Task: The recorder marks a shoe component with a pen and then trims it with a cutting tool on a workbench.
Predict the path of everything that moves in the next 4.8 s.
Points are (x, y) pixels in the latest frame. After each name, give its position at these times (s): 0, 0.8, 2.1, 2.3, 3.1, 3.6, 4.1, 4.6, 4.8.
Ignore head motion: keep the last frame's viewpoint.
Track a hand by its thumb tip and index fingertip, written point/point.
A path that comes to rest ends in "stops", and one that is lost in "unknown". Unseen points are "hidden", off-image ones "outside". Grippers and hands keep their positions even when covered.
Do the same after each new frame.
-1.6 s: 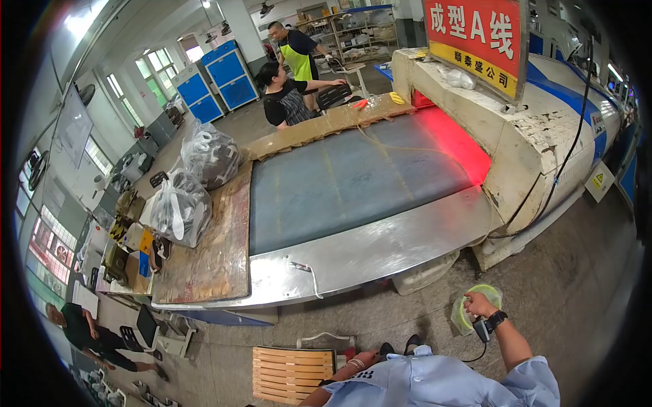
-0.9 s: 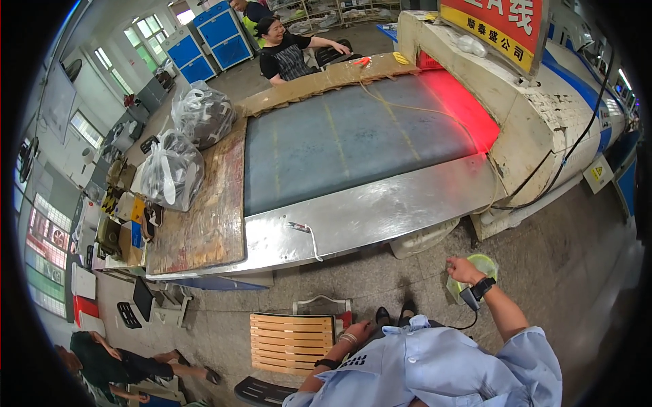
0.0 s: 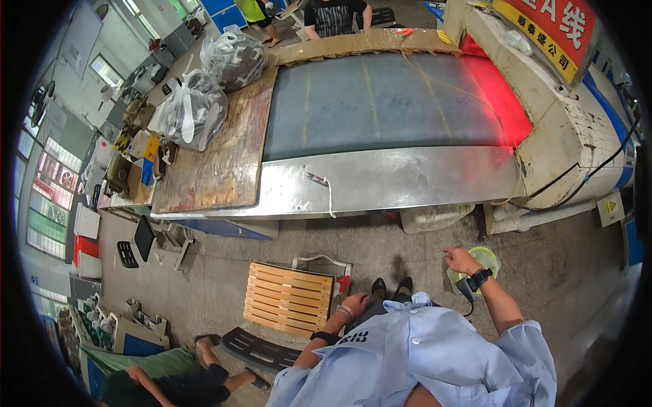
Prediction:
black thread snips with white cord: (318, 179) (318, 179) (319, 180) (302, 184) (269, 208) (270, 203) (279, 194) (276, 197) (275, 206)
left hand: (368, 298)/(366, 296) (357, 301)/(356, 298) (319, 300)/(322, 303) (302, 287)/(307, 288) (326, 320)/(330, 320) (326, 317)/(327, 318) (334, 318)/(335, 319) (340, 318)/(341, 319) (342, 319)/(344, 320)
right hand: (447, 260)/(445, 251) (435, 267)/(433, 259) (321, 186)/(324, 177) (304, 186)/(308, 184) (270, 209)/(272, 206) (272, 207)/(275, 204) (279, 197)/(284, 196) (277, 201)/(282, 201) (276, 204)/(280, 202)

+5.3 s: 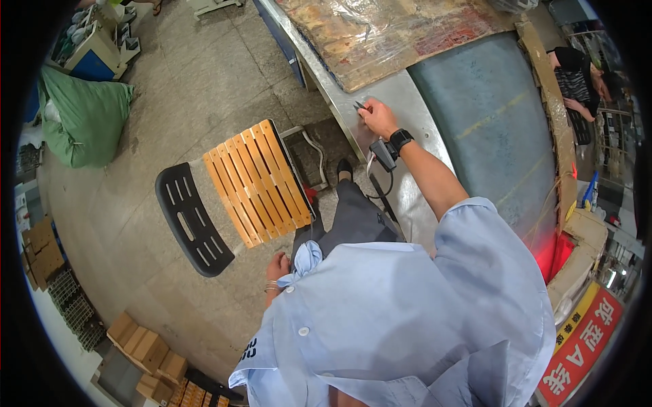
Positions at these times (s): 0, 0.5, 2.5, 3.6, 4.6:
black thread snips with white cord: (361, 107) (369, 104) (371, 109) (377, 107) (383, 110)
left hand: (285, 256)/(284, 252) (284, 258)/(283, 254) (188, 278)/(185, 273) (283, 250)/(281, 246) (281, 248)/(279, 245)
right hand: (361, 111)/(366, 111) (368, 106)/(374, 106) (372, 112)/(377, 110) (376, 110)/(382, 110) (380, 112)/(386, 113)

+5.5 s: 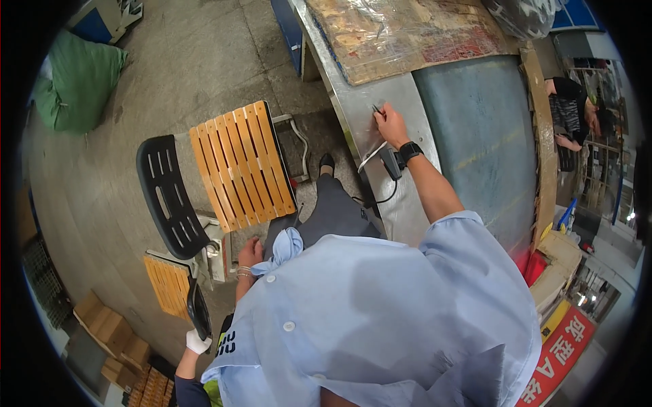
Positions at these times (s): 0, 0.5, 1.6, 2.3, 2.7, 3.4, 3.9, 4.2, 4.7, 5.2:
black thread snips with white cord: (378, 111) (377, 111) (379, 105) (372, 110) (378, 105) (374, 105) (369, 103) stops
right hand: (377, 112)/(383, 113) (376, 113)/(381, 113) (376, 108)/(382, 110) (370, 112)/(375, 111) (373, 106)/(378, 106) stops

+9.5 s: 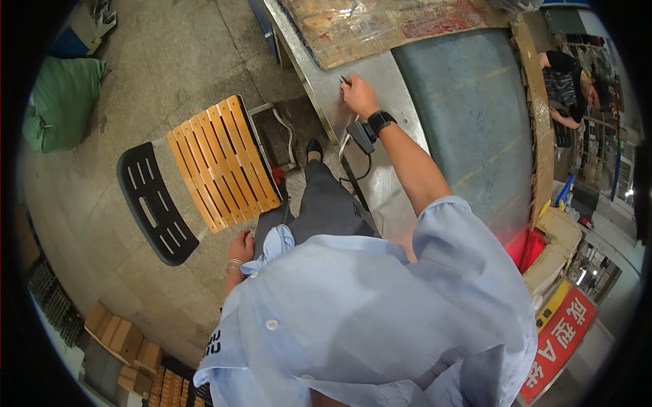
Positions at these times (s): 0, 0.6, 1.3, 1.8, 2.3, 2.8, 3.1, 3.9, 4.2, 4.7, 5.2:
black thread snips with white cord: (346, 81) (353, 85) (350, 87) (350, 87) (346, 82) (349, 83) (356, 79) (368, 125) (377, 151) (382, 228) (397, 197)
right hand: (340, 88)/(346, 86) (348, 87)/(355, 87) (345, 89)/(352, 88) (347, 89)/(354, 90) (343, 84)/(349, 85) (349, 85)/(354, 87) (351, 79)/(358, 83) (361, 123)/(358, 130) (370, 151)/(364, 157) (385, 231)/(382, 228) (398, 202)/(396, 193)

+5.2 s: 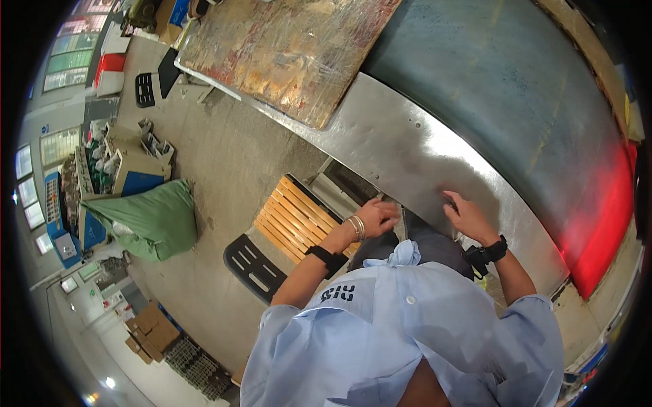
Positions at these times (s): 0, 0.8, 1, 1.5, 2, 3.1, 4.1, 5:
black thread snips with white cord: (449, 200) (468, 204) (475, 211) (455, 205) (449, 212) (372, 222) (401, 173) (396, 172)
left hand: (388, 216)/(392, 200) (407, 180)/(406, 160) (375, 154)/(356, 131) (406, 212)/(406, 203) (353, 170)/(340, 145) (367, 172)/(377, 153) (364, 197)/(374, 185) (354, 124)/(362, 114)
right hand: (450, 207)/(448, 197) (468, 212)/(461, 208) (475, 216)/(468, 212) (459, 209)/(453, 201) (447, 217)/(444, 209) (368, 227)/(369, 219) (399, 180)/(405, 171) (387, 175)/(400, 169)

